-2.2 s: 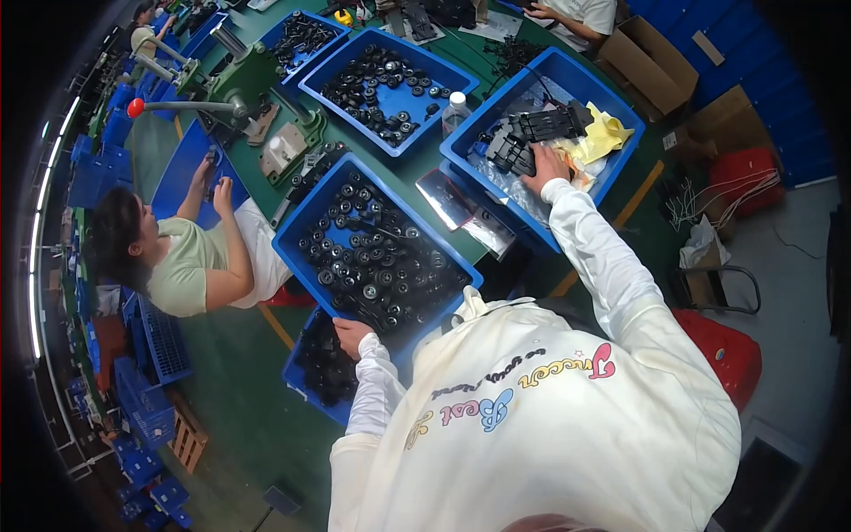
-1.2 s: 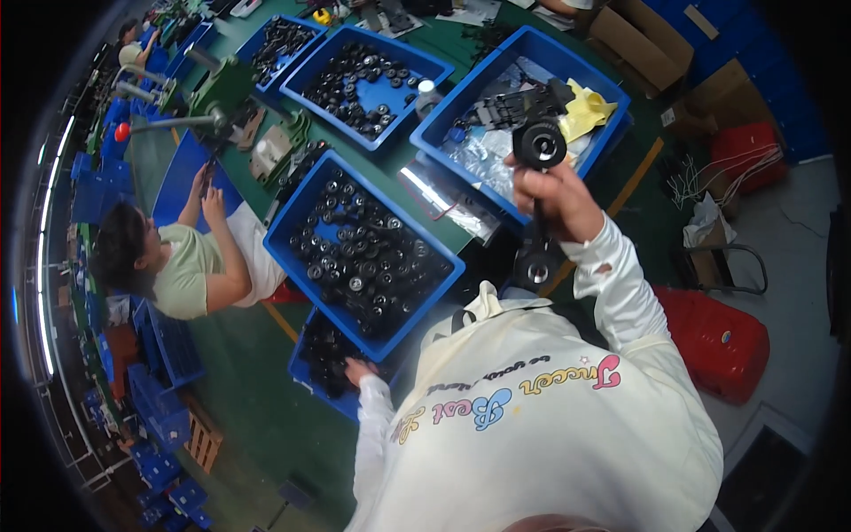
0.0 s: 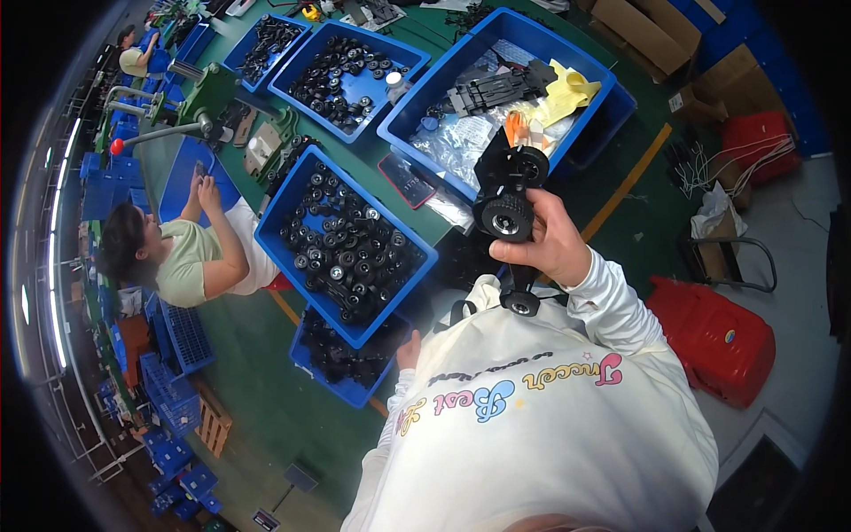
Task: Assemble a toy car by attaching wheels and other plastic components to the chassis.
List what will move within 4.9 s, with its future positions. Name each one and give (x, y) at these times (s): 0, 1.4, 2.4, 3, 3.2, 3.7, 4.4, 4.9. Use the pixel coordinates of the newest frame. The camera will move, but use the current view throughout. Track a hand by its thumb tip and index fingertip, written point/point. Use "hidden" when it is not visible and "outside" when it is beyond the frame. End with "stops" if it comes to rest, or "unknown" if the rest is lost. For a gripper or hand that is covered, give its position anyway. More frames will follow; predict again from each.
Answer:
black toy car chassis with wheels: (512, 219) (471, 273) (493, 227) (500, 214) stops
left hand: (416, 331)/(419, 345) (455, 287)/(399, 259) (480, 326)/(447, 265) (494, 333)/(467, 287) (492, 332)/(465, 287) (492, 332)/(466, 291) (495, 334)/(468, 296) (496, 337)/(469, 300)
right hand: (492, 254)/(490, 203) (486, 279)/(469, 258) (503, 228)/(489, 209) (511, 213)/(499, 196) (510, 212)/(498, 195) unknown

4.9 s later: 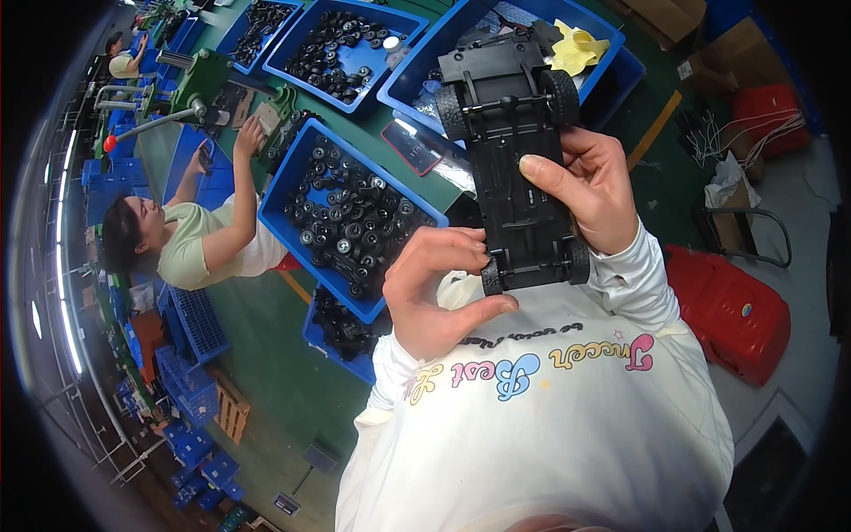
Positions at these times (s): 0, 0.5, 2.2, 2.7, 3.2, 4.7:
black toy car chassis with wheels: (513, 168) (514, 169) (473, 222) (469, 214) (470, 213) (510, 118)
left hand: (514, 304)/(482, 262) (514, 303)/(482, 260) (459, 239)/(407, 196) unknown
right hand: (528, 164)/(513, 147) (531, 166)/(513, 148) (504, 225)/(489, 204) (503, 219)/(488, 199) (503, 219)/(488, 199) (529, 123)/(544, 115)

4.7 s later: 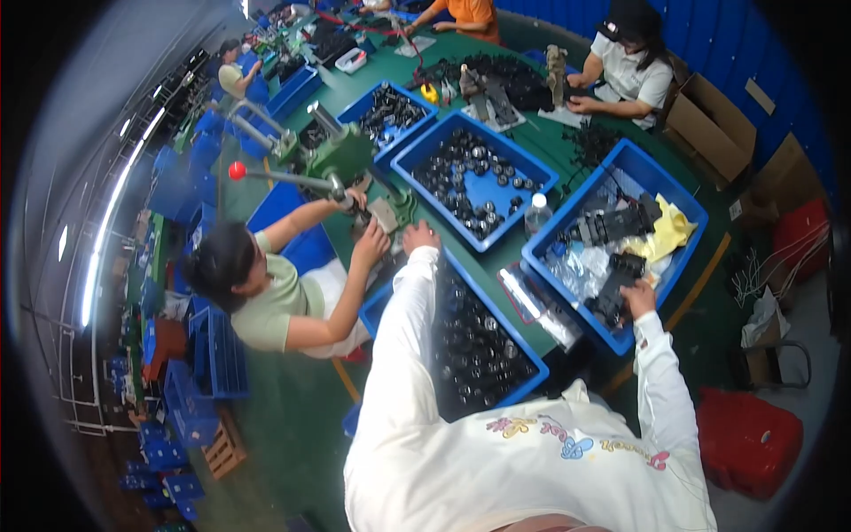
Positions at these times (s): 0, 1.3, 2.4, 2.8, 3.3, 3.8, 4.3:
black toy car chassis with clear tape: hidden (416, 227) (595, 344) (637, 370) (645, 381) (645, 380) (638, 369)
left hand: (437, 235)/(426, 224) (423, 228)/(418, 211) (606, 366)/(585, 318) (579, 426)/(581, 397) (604, 441)/(608, 398) (602, 442)/(606, 400) unknown
right hand: (620, 287)/(630, 280) (662, 336)/(666, 327) (565, 374)/(612, 305) (681, 333)/(606, 308) (680, 332)/(608, 309) stops

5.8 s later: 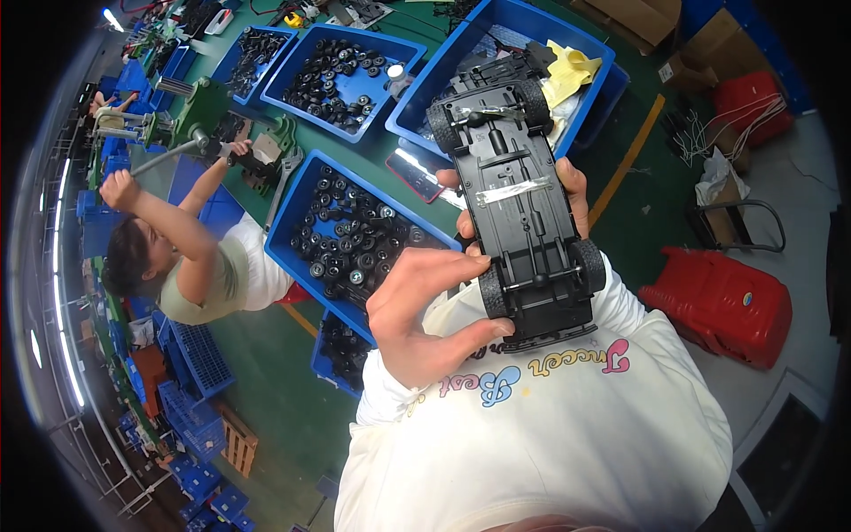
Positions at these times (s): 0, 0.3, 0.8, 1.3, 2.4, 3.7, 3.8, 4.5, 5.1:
black toy car chassis with clear tape: (517, 210) (519, 211) (518, 209) (502, 247) (503, 252) (493, 254) (490, 249) (492, 238) (499, 237)
right hand: (568, 150)/(460, 146) (572, 145)/(456, 150) (568, 143)/(452, 168) (561, 183)/(445, 208) (563, 206)/(443, 225) (552, 211)/(438, 220) (546, 212)/(439, 215) (538, 194)/(442, 189) (546, 191)/(446, 190)

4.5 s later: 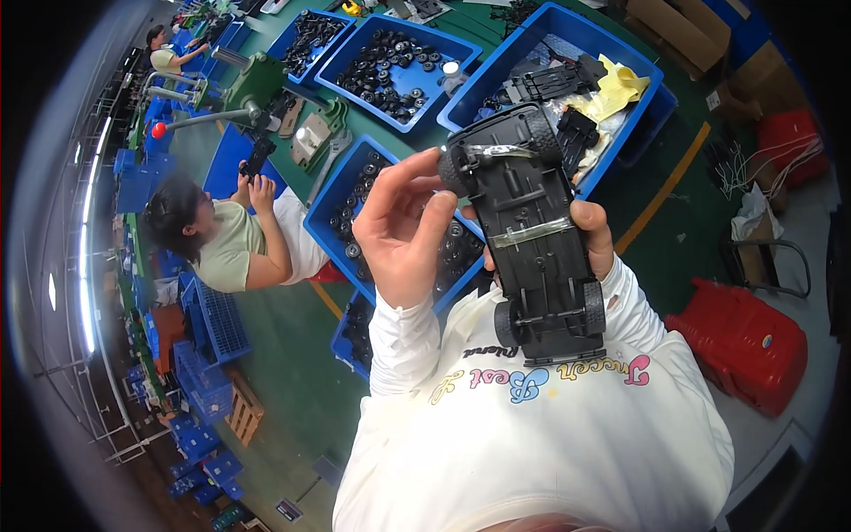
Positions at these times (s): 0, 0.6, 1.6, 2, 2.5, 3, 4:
black toy car chassis with clear tape: (529, 233) (535, 232) (536, 234) (536, 236) (537, 238) (548, 223) (563, 216)
left hand: (450, 196)/(429, 151) (467, 196)/(445, 144) (467, 199)/(441, 150) (466, 201)/(438, 152) (468, 204)/(438, 152) (487, 247)/(450, 186) (539, 332)/(527, 279)
right hand: (576, 196)/(487, 183) (584, 194)/(491, 185) (585, 197)/(489, 188) (584, 198)/(484, 195) (586, 199)/(482, 201) (601, 175)/(488, 189) (618, 163)/(500, 171)

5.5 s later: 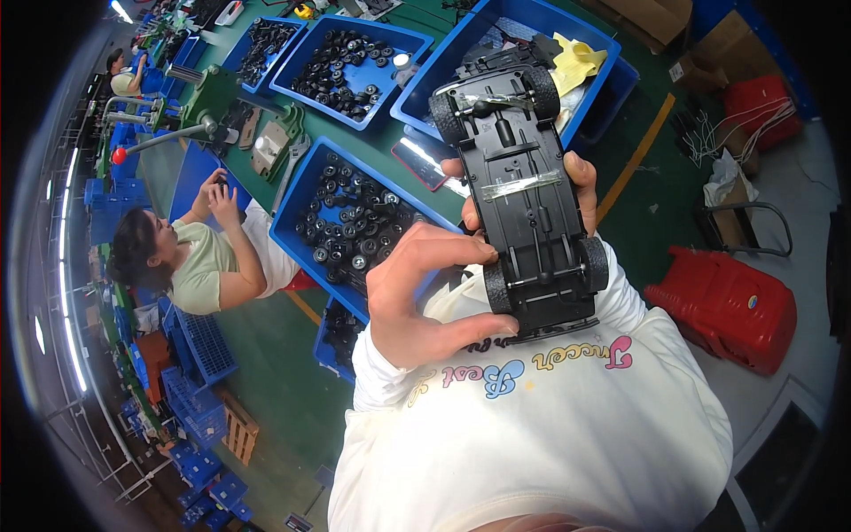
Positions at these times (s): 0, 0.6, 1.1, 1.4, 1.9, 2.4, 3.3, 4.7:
black toy car chassis with clear tape: (523, 201) (521, 201) (519, 197) (507, 212) (496, 225) (495, 225) (488, 229) (355, 234)
left hand: (514, 320)/(483, 250) (511, 320)/(482, 249) (507, 321)/(479, 249) (440, 213)/(384, 155) (424, 185)/(392, 140) (426, 187)/(389, 140) (422, 193)/(384, 145) (299, 264)/(291, 222)
right hand: (577, 135)/(453, 161) (577, 133)/(452, 159) (574, 134)/(451, 162) (560, 147)/(444, 179) (549, 171)/(436, 195) (549, 172)/(433, 198) (542, 177)/(430, 202) (385, 168)/(346, 199)

